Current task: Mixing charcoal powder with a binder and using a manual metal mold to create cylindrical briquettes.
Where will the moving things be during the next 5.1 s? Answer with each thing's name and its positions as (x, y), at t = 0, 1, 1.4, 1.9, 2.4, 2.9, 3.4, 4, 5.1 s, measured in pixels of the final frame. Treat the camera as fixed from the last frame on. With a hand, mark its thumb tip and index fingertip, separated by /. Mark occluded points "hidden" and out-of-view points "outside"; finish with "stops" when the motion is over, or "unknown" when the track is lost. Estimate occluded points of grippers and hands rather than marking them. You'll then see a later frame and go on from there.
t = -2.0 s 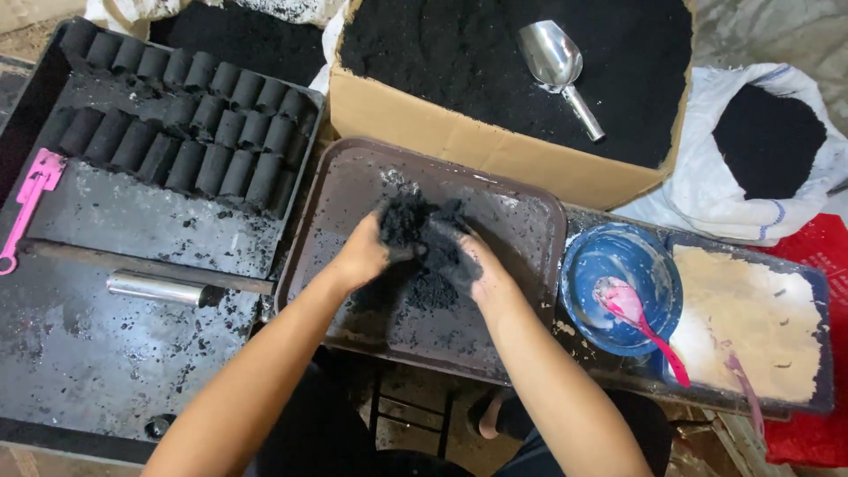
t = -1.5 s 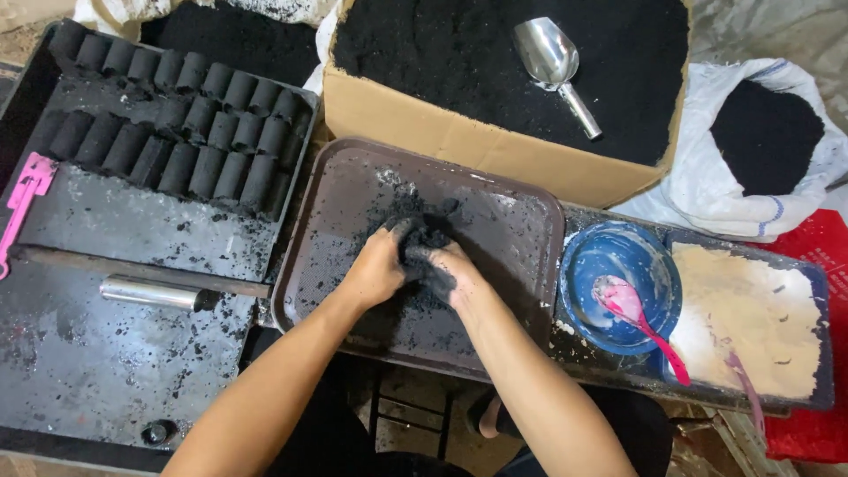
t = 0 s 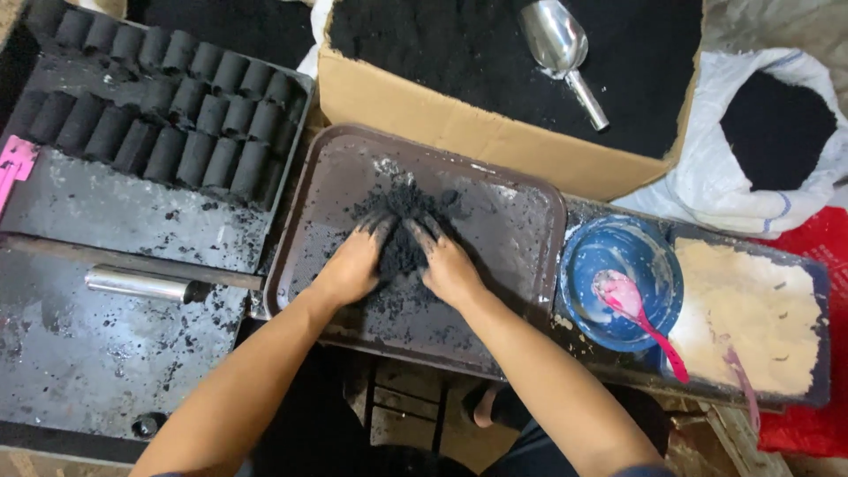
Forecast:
damp black charcoal mixture: (401, 238) (409, 239) (406, 237) (411, 240) (403, 238) (393, 254) (400, 240) (408, 232) (403, 239)
left hand: (379, 271)/(393, 217) (372, 239)/(388, 211) (359, 249)/(371, 236) (383, 218)/(381, 225) (329, 285)/(350, 251) (337, 289)/(351, 263) (372, 251)/(378, 212) (384, 237)/(395, 227) (364, 246)/(372, 230)
right hand: (424, 269)/(416, 226) (423, 256)/(422, 213) (444, 252)/(436, 237) (431, 243)/(448, 231) (433, 205)/(455, 168) (417, 279)/(397, 222) (421, 239)/(409, 193) (418, 242)/(426, 228) (433, 242)/(419, 221)

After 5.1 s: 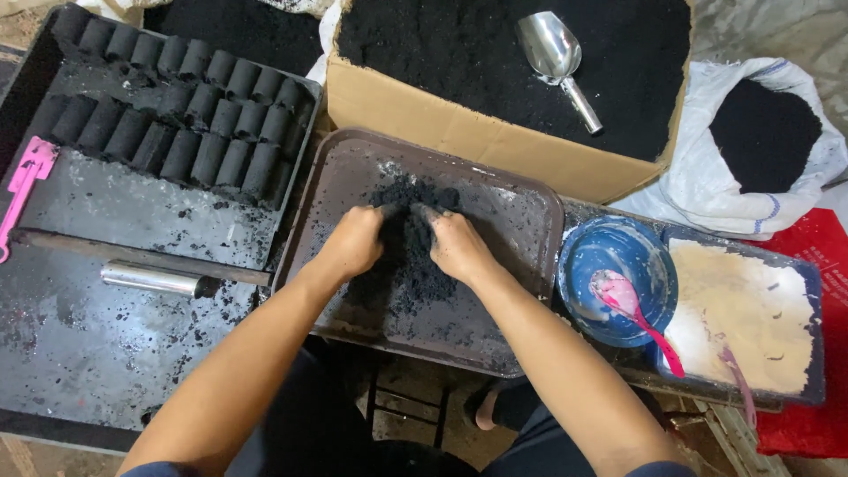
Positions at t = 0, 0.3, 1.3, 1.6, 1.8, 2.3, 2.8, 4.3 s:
damp black charcoal mixture: (408, 236) (410, 236) (408, 232) (414, 231) (410, 234) (408, 231) (415, 219) (407, 242)
left hand: (371, 243)/(378, 228) (369, 234)/(375, 225) (370, 241)/(375, 228) (399, 250)/(380, 192) (432, 278)/(402, 215) (386, 249)/(393, 215) (395, 236)/(397, 205) (368, 242)/(382, 225)
right hand: (437, 237)/(424, 218) (441, 227)/(431, 212) (432, 235)/(427, 233) (441, 227)/(437, 206) (421, 231)/(413, 206) (430, 246)/(419, 210) (438, 229)/(458, 205) (450, 246)/(441, 235)

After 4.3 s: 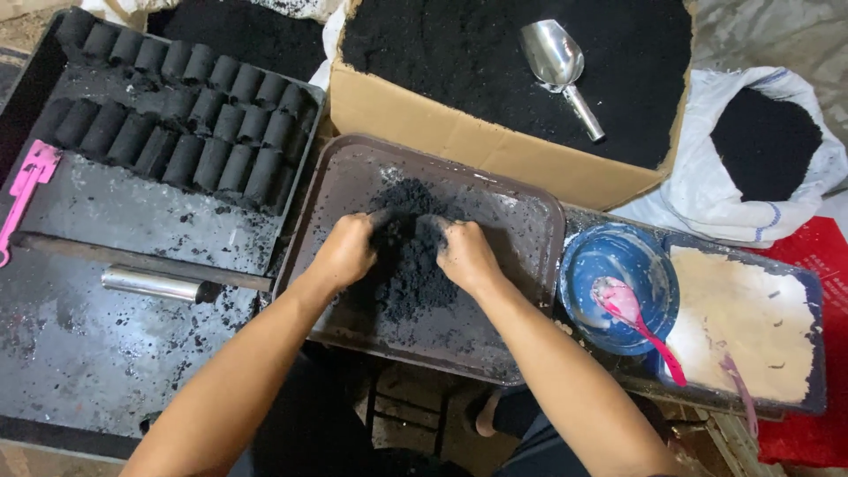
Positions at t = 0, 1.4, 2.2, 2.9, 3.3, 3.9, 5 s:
damp black charcoal mixture: (408, 248) (411, 241) (412, 240) (401, 251) (403, 238) (428, 242) (402, 242)
left hand: (369, 247)/(383, 230) (380, 269)/(383, 244) (369, 244)/(351, 223) (380, 196)/(377, 183) (380, 205)/(371, 194) (429, 190)/(428, 187) (355, 315)/(352, 290)
right hand: (451, 252)/(442, 241) (431, 249)/(428, 245) (451, 230)/(455, 213) (390, 204)/(385, 202) (435, 206)/(437, 198) (457, 207)/(456, 204) (416, 315)/(417, 268)

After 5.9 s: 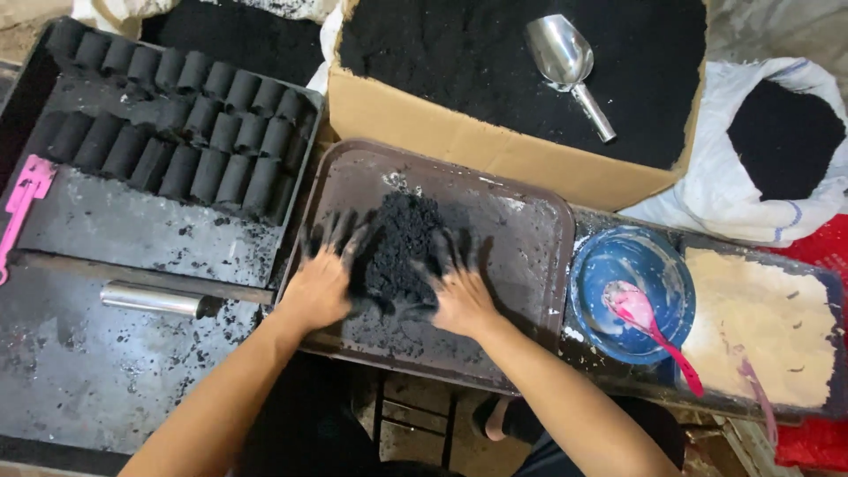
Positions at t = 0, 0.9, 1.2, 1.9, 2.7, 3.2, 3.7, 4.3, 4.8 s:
damp black charcoal mixture: (401, 248) (407, 242) (416, 244) (408, 229) (412, 241) (403, 245) stops
shiny metal tube mold: (152, 298) (152, 298) (152, 298) (152, 298) (152, 298) (152, 298) (152, 298) (155, 297) (167, 285)
left hand: (340, 295)/(343, 270) (374, 308)/(365, 278) (376, 308)/(361, 274) (418, 241)/(397, 227) (391, 253)/(376, 241) (415, 324)/(408, 325) (408, 365)/(432, 309) (159, 368)/(162, 318) (139, 331)/(160, 306)
right hand: (422, 317)/(417, 267) (428, 297)/(433, 237) (420, 286)/(424, 247) (424, 230)/(428, 199) (466, 275)/(463, 256) (492, 320)/(488, 324) (470, 364)/(480, 301) (410, 370)/(421, 324) (210, 344)/(212, 322)

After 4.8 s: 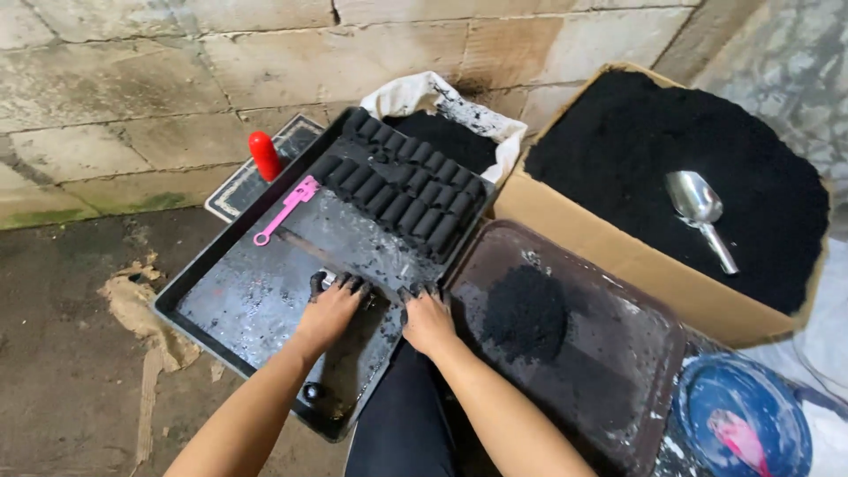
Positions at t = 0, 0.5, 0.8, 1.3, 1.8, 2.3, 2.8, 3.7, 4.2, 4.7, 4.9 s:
shiny metal tube mold: (344, 286) (321, 291) (310, 293) (331, 316) (467, 334) (518, 343) (576, 349) (593, 374) stops
long wooden rod: (342, 268) (345, 270) (352, 273) (472, 334) (616, 387) (653, 396) (654, 386) stops
left hand: (347, 303)/(363, 291) (301, 292)/(299, 274) (289, 307)/(283, 302) (328, 336)/(315, 334) (495, 363)/(482, 353) (572, 379)/(563, 362) (607, 379)/(608, 356) (554, 347)/(584, 304) (543, 329)/(556, 312) (545, 341)/(571, 309) (542, 318)/(557, 310)
right hand: (409, 320)/(409, 308) (384, 320)/(393, 303) (387, 322)/(397, 300) (518, 438)/(510, 416) outside outside (633, 423)/(669, 417) (609, 398)/(612, 395) (615, 391)/(620, 392) (611, 395)/(608, 394) (613, 394)/(612, 392)

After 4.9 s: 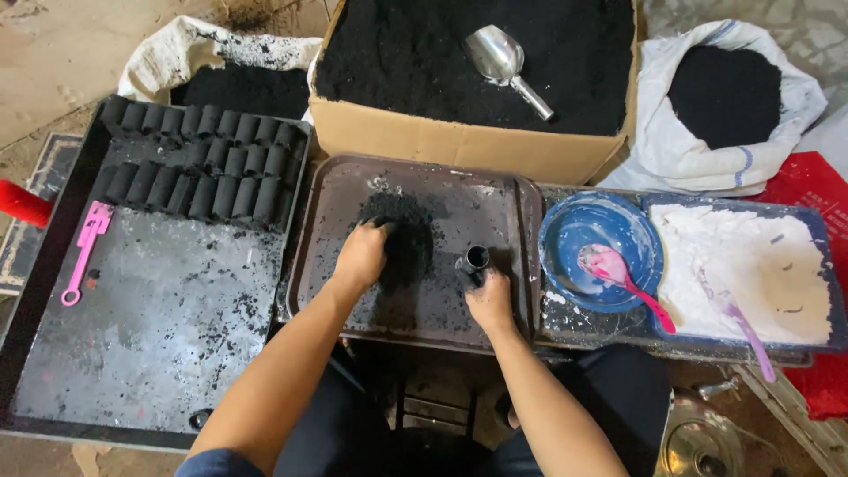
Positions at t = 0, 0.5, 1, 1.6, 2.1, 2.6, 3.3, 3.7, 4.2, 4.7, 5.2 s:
damp black charcoal mixture: (394, 229) (394, 235) (395, 227) (395, 230) (396, 232) (395, 233) (396, 232) (390, 238) (388, 249) (385, 247) (385, 230)
left hand: (378, 244)/(391, 229) (373, 266)/(396, 229) (378, 247)/(393, 214) (372, 255)/(382, 227) (361, 255)/(376, 236) (379, 249)/(397, 213) (374, 254)/(378, 250) (368, 241)/(371, 234) (378, 237)/(378, 228) (413, 238)/(415, 230) (463, 242)/(465, 241)

